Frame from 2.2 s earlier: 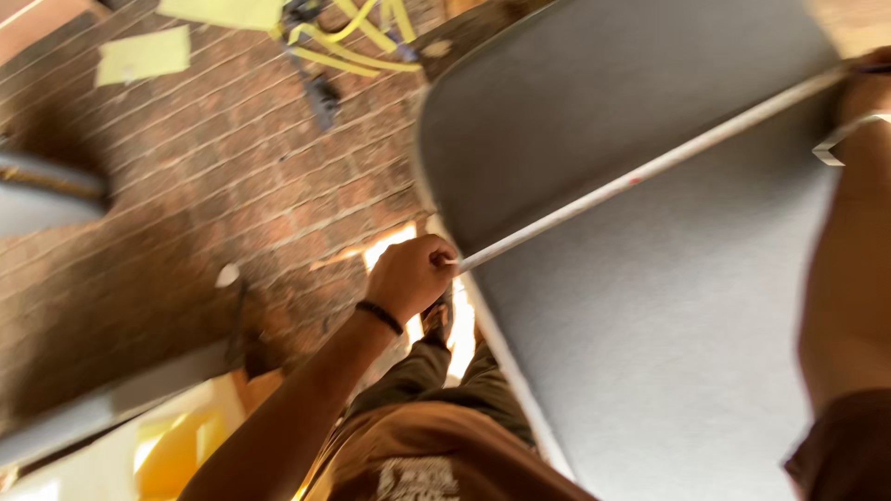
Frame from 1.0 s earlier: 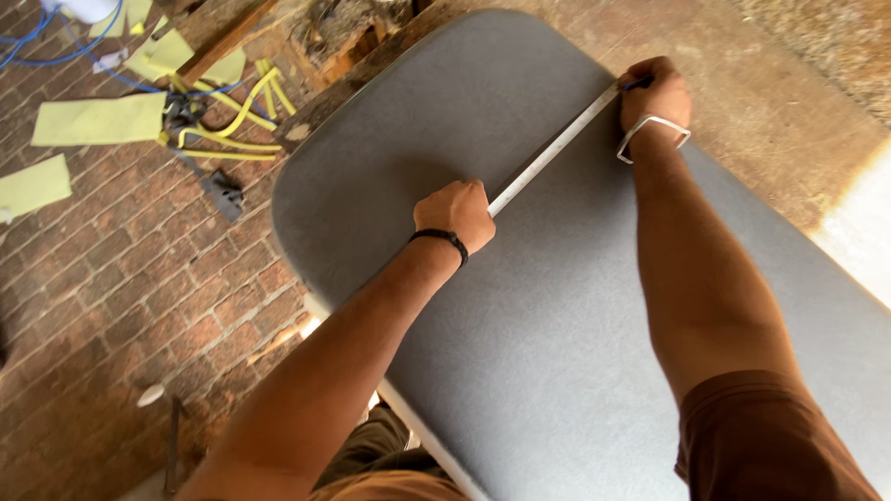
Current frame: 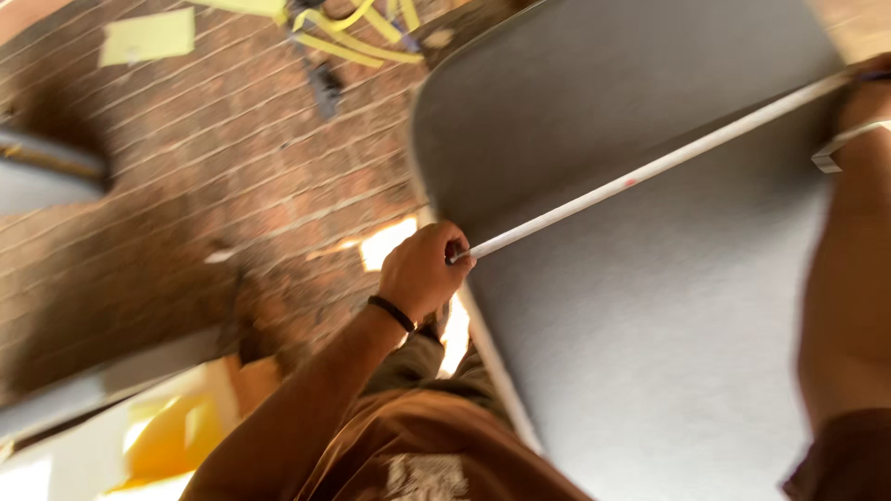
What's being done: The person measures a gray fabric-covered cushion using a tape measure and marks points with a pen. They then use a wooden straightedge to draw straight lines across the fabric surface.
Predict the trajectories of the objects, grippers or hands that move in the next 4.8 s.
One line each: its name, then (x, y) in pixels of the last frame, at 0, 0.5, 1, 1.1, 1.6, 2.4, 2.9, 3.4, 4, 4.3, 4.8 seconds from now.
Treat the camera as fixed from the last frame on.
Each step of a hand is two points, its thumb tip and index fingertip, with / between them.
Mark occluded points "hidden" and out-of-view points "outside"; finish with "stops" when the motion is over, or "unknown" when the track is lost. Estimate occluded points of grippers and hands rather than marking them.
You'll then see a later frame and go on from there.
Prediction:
blue and white tape measure: (620, 186) (700, 134) (710, 130) (710, 132) (717, 128) (712, 130) (669, 154) stops
blue pen: (870, 76) (868, 77) (866, 77) (865, 76) (866, 79) (867, 78) (747, 130) (718, 141) (712, 152) (712, 148) (719, 144)
left hand: (469, 262)/(458, 255) (606, 177)/(603, 159) (625, 170)/(615, 164) (627, 171)/(614, 163) (632, 164)/(622, 159) (633, 159)/(620, 157) (639, 161)/(621, 160) (634, 163)/(621, 157) (640, 149)/(624, 151) (640, 153)/(623, 153) (636, 158)/(622, 157)
right hand: (870, 72)/(857, 54) (858, 66)/(871, 64) (854, 69)/(866, 67) (854, 71)/(866, 66) (856, 71)/(863, 68) (853, 69)/(863, 64) (733, 136)/(705, 133) (687, 158)/(677, 152) (684, 166)/(674, 159) (689, 158)/(683, 153) (694, 155)/(688, 154)

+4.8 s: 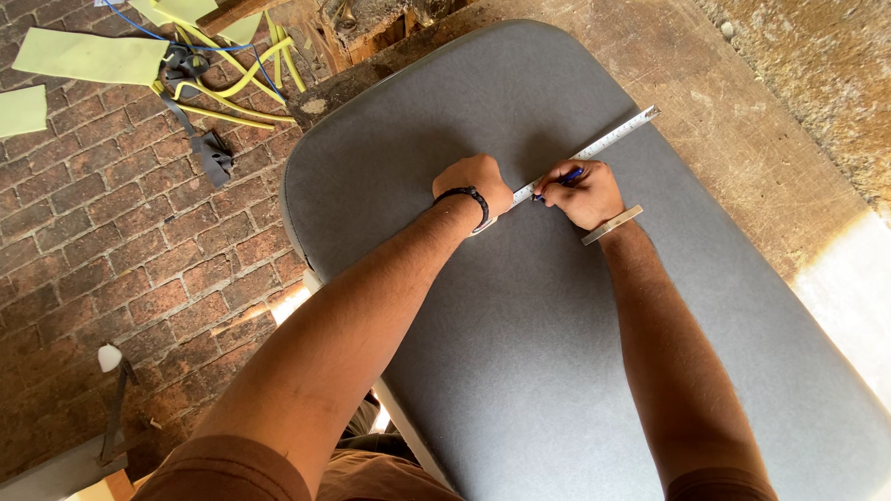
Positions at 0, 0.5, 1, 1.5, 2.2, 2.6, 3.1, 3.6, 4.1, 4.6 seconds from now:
blue and white tape measure: (522, 193) (521, 195) (515, 198) (518, 196) (519, 192) (476, 217) (542, 417) (613, 470) (660, 488) outside
blue pen: (562, 181) (562, 182) (550, 190) (552, 190) (547, 194) (640, 312) outside (828, 467) hidden hidden
left hand: (499, 199)/(489, 199) (501, 198)/(490, 199) (505, 198)/(487, 194) (498, 198)/(485, 194) (504, 197)/(487, 192) (505, 199)/(498, 194) (582, 400)/(580, 401) (655, 466)/(642, 449) (714, 491)/(696, 477) (694, 479)/(676, 457)
right hand: (547, 192)/(541, 191) (545, 191)/(537, 189) (533, 203)/(527, 196) (531, 205)/(525, 199) (531, 203)/(525, 200) (628, 301)/(616, 289) (653, 484)/(671, 468) (792, 440)/(820, 437) (841, 364)/(856, 351) (843, 367)/(861, 360)

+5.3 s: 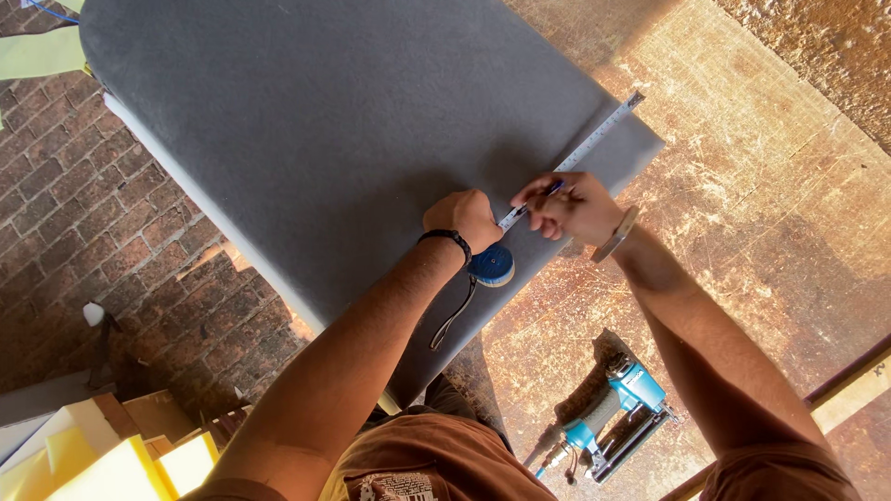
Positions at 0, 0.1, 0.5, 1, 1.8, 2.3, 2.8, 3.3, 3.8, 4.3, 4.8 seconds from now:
blue and white tape measure: (491, 264) (492, 265) (493, 264) (493, 264) (464, 222) (433, 213) (340, 167) (266, 143) (254, 145) stops
blue pen: (544, 193) (538, 206) (539, 209) (543, 212) (687, 395) (769, 498) (668, 258) (419, 53) (563, 205) (546, 187) (533, 216)
long wooden straightedge: (842, 394) (842, 394) (842, 394) (842, 394) (842, 394) outside (549, 300) (301, 72) outside outside outside
left hand: (499, 231)/(488, 225) (499, 230)/(487, 223) (500, 233)/(488, 226) (501, 232)/(488, 222) (460, 180)/(469, 189) (428, 160)/(453, 183) (343, 160)/(338, 152) (292, 146)/(287, 114) (289, 28)/outside (318, 39)/outside (296, 14)/outside
right hand: (533, 202)/(521, 207) (523, 219)/(514, 219) (526, 225)/(515, 220) (523, 226)/(516, 225) (719, 390)/(762, 410) (730, 461)/(768, 472) (602, 269)/(625, 239) (396, 86)/(393, 56) (520, 221)/(548, 195) (495, 197)/(524, 166) (502, 218)/(513, 201)

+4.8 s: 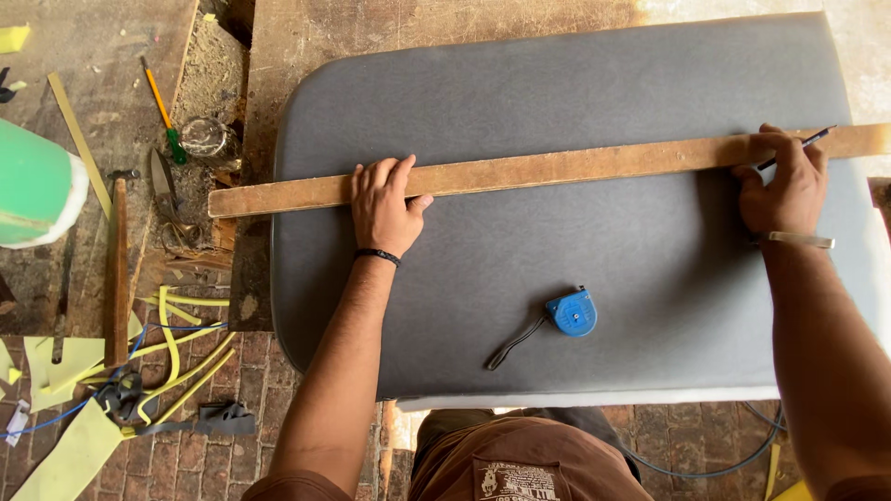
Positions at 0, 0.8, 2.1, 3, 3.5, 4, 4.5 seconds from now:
blue pen: (794, 149) (887, 162) hidden (470, 194) (554, 195) (762, 175) (717, 174)
long wooden straightedge: (571, 166) (784, 139) (565, 176) (524, 183) (624, 168) (689, 154) (684, 156)
left hand: (431, 195)/(413, 157) (407, 198)/(396, 162) (428, 192)/(417, 153) (460, 176)/(450, 157) (506, 169)/(509, 150) (555, 168)/(549, 154) (554, 165)/(550, 154)
right hand: (742, 177)/(757, 155) (869, 128)/(871, 143) (587, 196)/(571, 202) (477, 193)/(481, 191) (557, 195)/(553, 192) (775, 170)/(771, 165) (739, 171)/(736, 184)

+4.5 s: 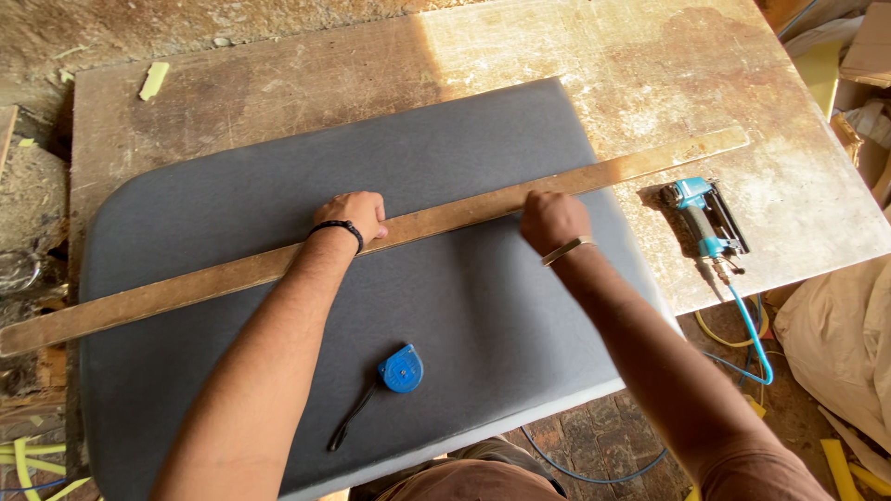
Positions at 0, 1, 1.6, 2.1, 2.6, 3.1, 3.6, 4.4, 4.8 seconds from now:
blue pen: (521, 212) (379, 252) (605, 193) (323, 261) (351, 260) (644, 176) (561, 159) outside outside
long wooden straightedge: (418, 224) (397, 230) (415, 227) (412, 227) (396, 229) (412, 226) (423, 224) (262, 365) (230, 432)
left hand: (384, 231)/(379, 221) (310, 255)/(309, 241) (290, 261)/(292, 247) (305, 254)/(309, 241) (317, 253)/(319, 237) (289, 258)/(295, 243) (314, 273)/(298, 242) (252, 342)/(224, 291) (245, 351)/(211, 308)
right hand: (535, 206)/(537, 217) (384, 248)/(386, 244) (612, 182)/(615, 186) (321, 263)/(317, 261) (357, 259)/(359, 254) (649, 167)/(646, 164) (570, 153)/(581, 157) outside outside

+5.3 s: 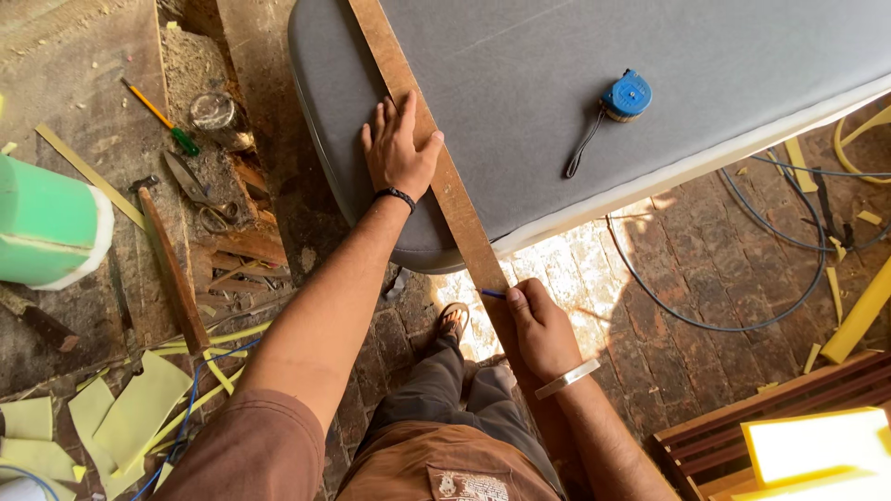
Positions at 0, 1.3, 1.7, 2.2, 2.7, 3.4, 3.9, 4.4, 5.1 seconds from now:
blue pen: (496, 295) (444, 71) (462, 131) (463, 137) (442, 80) (474, 62) (465, 133) (459, 133) (496, 48)
long wooden straightedge: (457, 209) (443, 152) (442, 150) (443, 146) (442, 141) (439, 136) (442, 142) (444, 151) (436, 144)
left hand: (438, 136)/(408, 91) (457, 178)/(426, 114) (459, 179)/(426, 94) (460, 180)/(427, 96) (463, 181)/(430, 101) (463, 179)/(429, 95) stops
right hand: (513, 293)/(513, 301) (444, 62)/(442, 65) (464, 114)/(468, 123) (462, 113)/(460, 123) (449, 72)/(452, 74) (479, 57)/(480, 60) (471, 125)/(464, 135) (461, 121)/(458, 135) (504, 35)/(504, 43)

